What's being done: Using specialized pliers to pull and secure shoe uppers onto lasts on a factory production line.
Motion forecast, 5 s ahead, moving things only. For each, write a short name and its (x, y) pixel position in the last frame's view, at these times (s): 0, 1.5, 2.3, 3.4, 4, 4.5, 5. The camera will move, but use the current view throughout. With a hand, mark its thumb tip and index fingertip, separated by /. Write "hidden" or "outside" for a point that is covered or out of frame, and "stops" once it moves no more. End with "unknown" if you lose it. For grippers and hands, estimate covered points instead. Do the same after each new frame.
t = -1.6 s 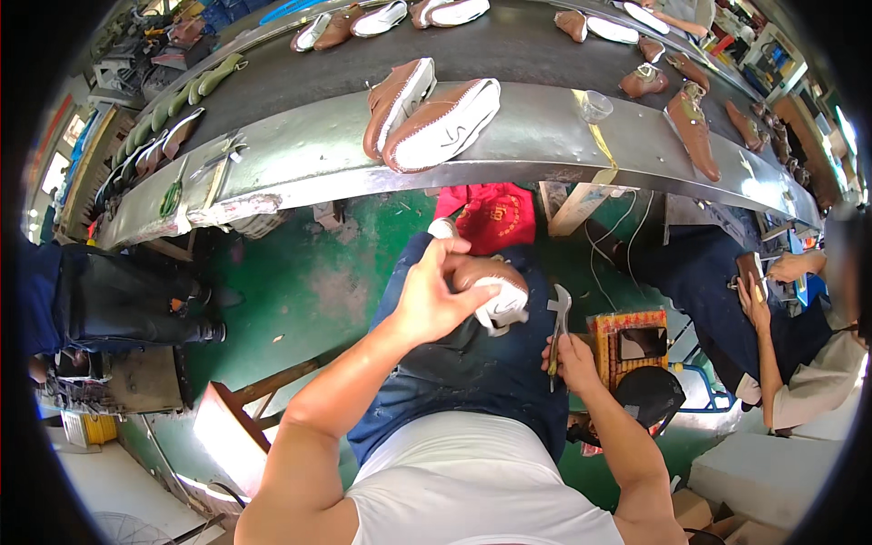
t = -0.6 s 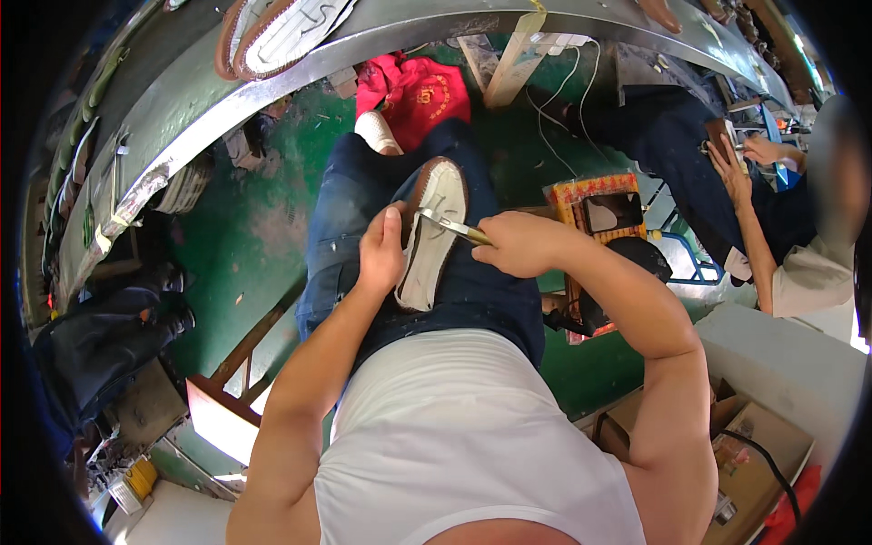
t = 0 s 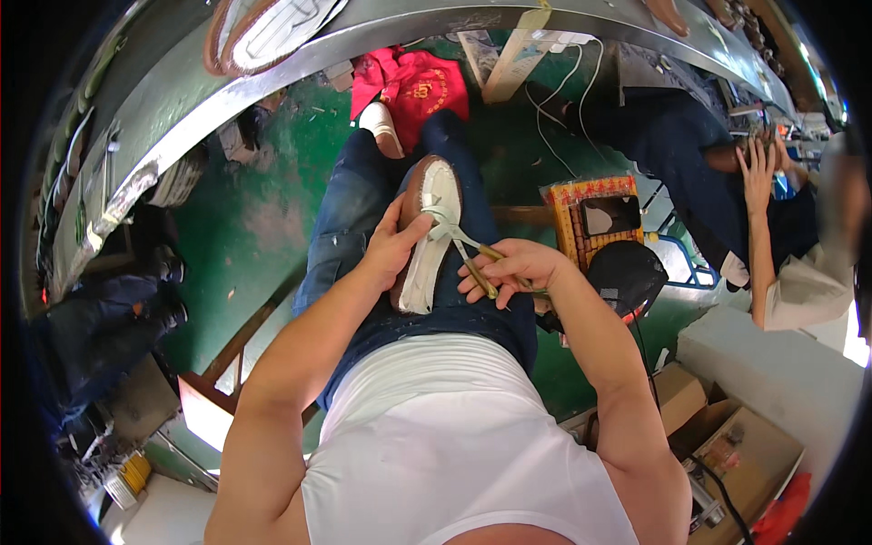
metal lasting pliers: (461, 245) (469, 276) (496, 226) (476, 211) (493, 203) (439, 239) (433, 234)
brown shoe on last: (426, 234) (437, 238) (381, 240) outside hidden hidden hidden
brown shoe on last: (279, 33) (279, 33) (279, 33) (291, 33) (398, 212) (407, 235) (408, 233)
left hand: (430, 214)/(417, 190) (433, 244)/(406, 205) (356, 270)/(363, 228) outside (395, 180)/(372, 123) (383, 194)/(377, 156) (387, 192)/(377, 153)
right hand: (487, 267)/(467, 272) (490, 292)/(504, 293) (501, 238)/(491, 253) (488, 217)/(471, 238) (492, 248)/(492, 243) (443, 278)/(436, 278) (443, 255)/(432, 259)

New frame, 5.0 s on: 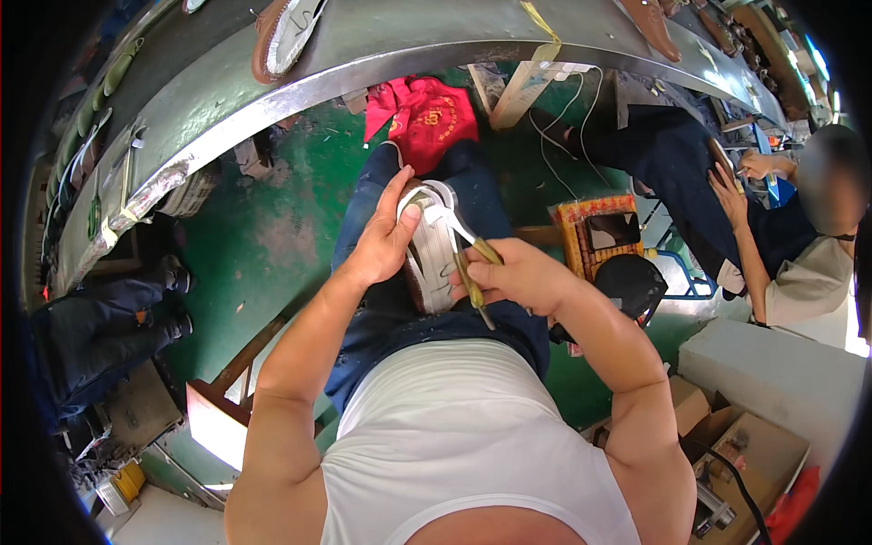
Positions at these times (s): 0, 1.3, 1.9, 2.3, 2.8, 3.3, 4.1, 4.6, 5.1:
metal lasting pliers: (461, 245) (485, 216) (516, 237) (508, 236) (476, 249) (492, 239) (510, 229) (526, 250) (477, 272)
brown shoe on last: (431, 248) (417, 247) (448, 239) (423, 252) (416, 263) (419, 263) (427, 255) (454, 244) (457, 256)
left hand: (418, 207)/(407, 171) (397, 245)/(390, 222) (457, 253)/(441, 198) (391, 273)/(400, 217) (394, 268)/(400, 233) (392, 270)/(398, 234) (398, 267)/(405, 227) (463, 273)/(442, 235) (440, 272)/(435, 246)
right hand: (470, 264)/(458, 269) (487, 248)/(493, 248) (524, 272)/(523, 262) (534, 262)/(531, 244) (502, 264)/(493, 279) (523, 268)/(527, 279) (536, 258)/(528, 234) (541, 288)/(533, 274) (518, 288)/(508, 268)

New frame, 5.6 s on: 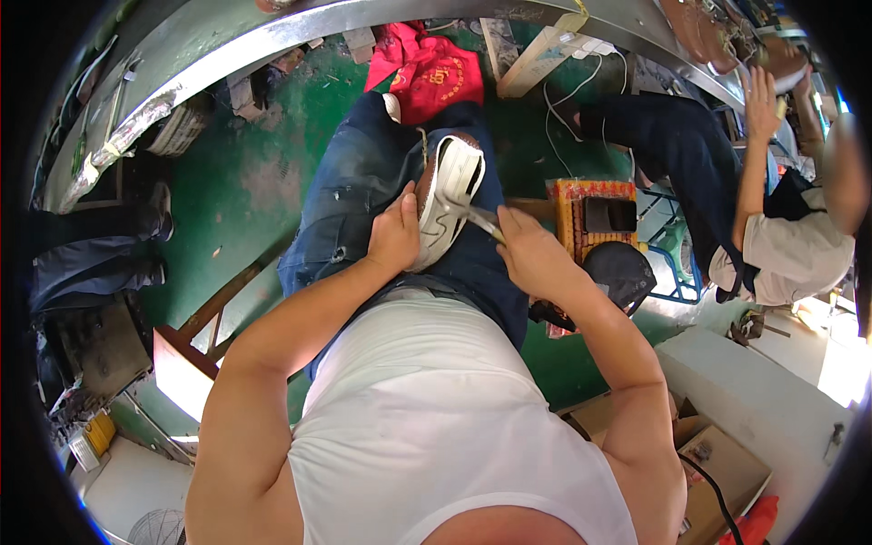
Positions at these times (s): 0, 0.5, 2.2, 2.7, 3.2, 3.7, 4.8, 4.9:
metal lasting pliers: (477, 218) (502, 212) (520, 191) (471, 220) (465, 199) (455, 223) (468, 234) (452, 240)
brown shoe on last: (444, 200) (448, 203) (445, 176) (440, 203) stops
left hand: (410, 196)/(413, 185) (433, 221)/(446, 184) (459, 160)/(449, 93) (418, 201)/(415, 197) (410, 171)/(434, 179) (425, 173)/(431, 164) (449, 184)/(442, 175) (449, 184)/(444, 174)
right hand: (498, 243)/(497, 207) (520, 237)/(524, 233) (514, 219)/(509, 218) (489, 251)/(489, 222) (491, 229)/(503, 226) (457, 246)/(445, 252) (489, 255)/(498, 256) (478, 259)/(487, 249)

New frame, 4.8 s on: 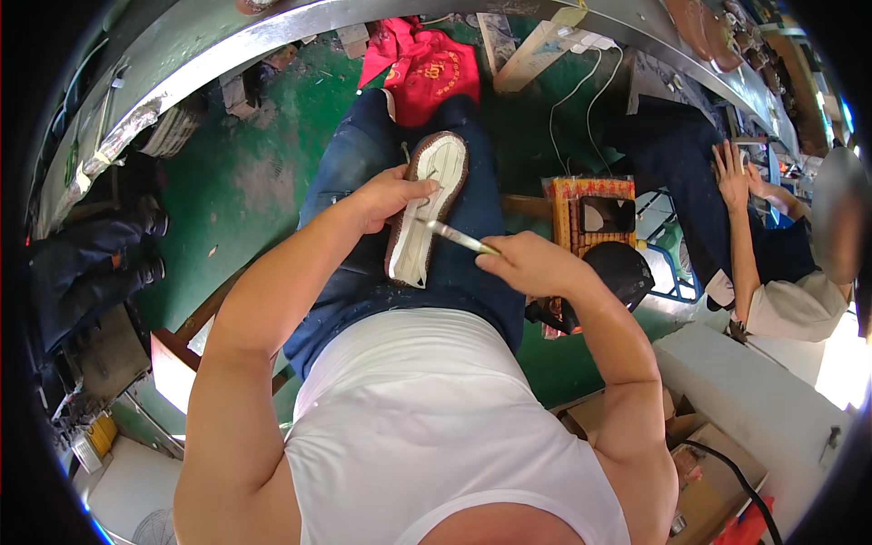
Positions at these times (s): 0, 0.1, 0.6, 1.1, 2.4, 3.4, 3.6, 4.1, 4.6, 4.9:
metal lasting pliers: (459, 238) (444, 245) (467, 248) (496, 195) (622, 4) (630, 15) (651, 51) (454, 162) (468, 184) (444, 218)
brown shoe on last: (426, 208) (426, 209) (433, 211) (419, 203) outside outside outside outside outside hidden
brown shoe on last: (256, 5) (256, 5) (256, 5) (256, 5) (256, 5) (256, 5) (256, 5) outside (368, 155) (391, 209)
pair of brown shoes on lasts: hidden hidden hidden hidden hidden outside outside (163, 2) stops
left hand: (440, 187)/(434, 176) (440, 186)/(436, 175) (420, 236)/(402, 193) (405, 220)/(401, 184) unknown
right hand: (481, 260)/(491, 260) (469, 264)/(479, 253) (487, 261)/(500, 281) (499, 220)/(494, 235) (620, 19)/(642, 13) (622, 21)/(643, 19) (638, 84)/(645, 73) (470, 206)/(463, 187) (466, 231)/(463, 214) (452, 263)/(447, 257)

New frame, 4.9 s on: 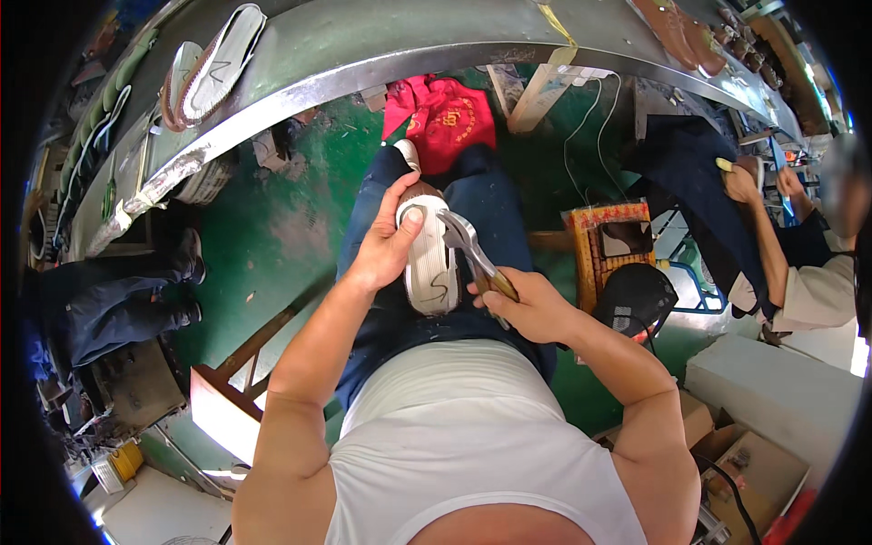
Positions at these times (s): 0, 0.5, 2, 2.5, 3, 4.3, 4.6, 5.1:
metal lasting pliers: (476, 256) (468, 247) (459, 196) (420, 187) (515, 197) (535, 181) (511, 177) (524, 179)
brown shoe on last: (428, 251) (427, 249) (439, 273) (432, 267) (451, 271) (487, 252) (444, 215) (466, 232)
left hand: (419, 210)/(419, 175) (407, 202)/(403, 172) (437, 306)/(419, 244) (433, 292)/(400, 245) (433, 269)/(421, 212) (469, 314)/(475, 230) (417, 193)/(413, 163) (443, 290)/(435, 198)
right hand: (486, 296)/(481, 292) (473, 283)/(462, 283) (456, 239)/(449, 220) (425, 223)/(428, 216) (488, 223)/(490, 205) (470, 238)/(463, 207) (468, 182)/(467, 167) (491, 193)/(482, 180)

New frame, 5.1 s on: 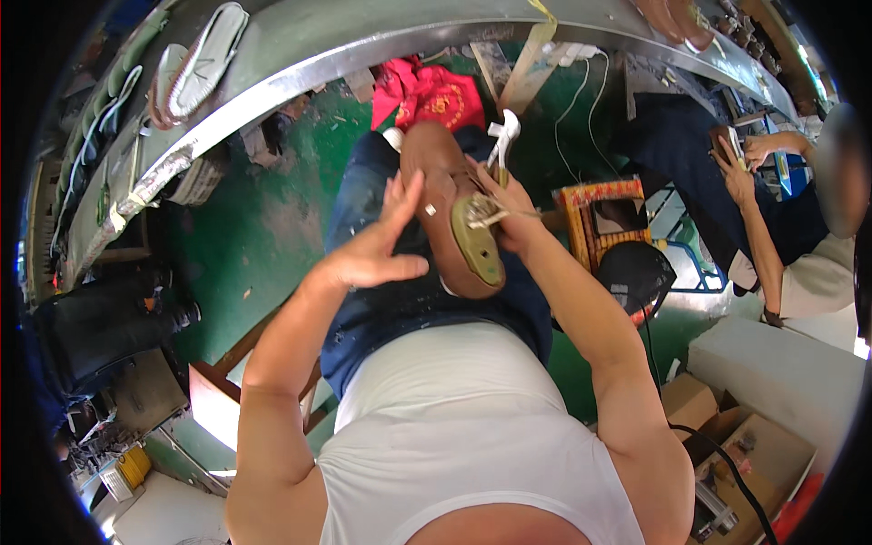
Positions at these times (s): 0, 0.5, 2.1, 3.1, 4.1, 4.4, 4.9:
metal lasting pliers: (501, 147) (486, 214) (497, 299) (497, 299) (477, 236) (437, 219) (420, 202)
brown shoe on last: (452, 211) (410, 209) (428, 193) (450, 200) (404, 231) stops
left hand: (428, 268)/(417, 176) (386, 161)/(421, 168) (402, 150)/(428, 148) (475, 220)/(464, 173) (388, 177)/(389, 153) (395, 190)/(397, 165) (389, 184)/(391, 166)
right hand: (474, 169)/(466, 157) (490, 233)/(506, 231) (469, 185)/(436, 206) (446, 207)/(438, 194) (490, 266)/(486, 264) (442, 243)/(441, 250) (451, 242)/(462, 237)

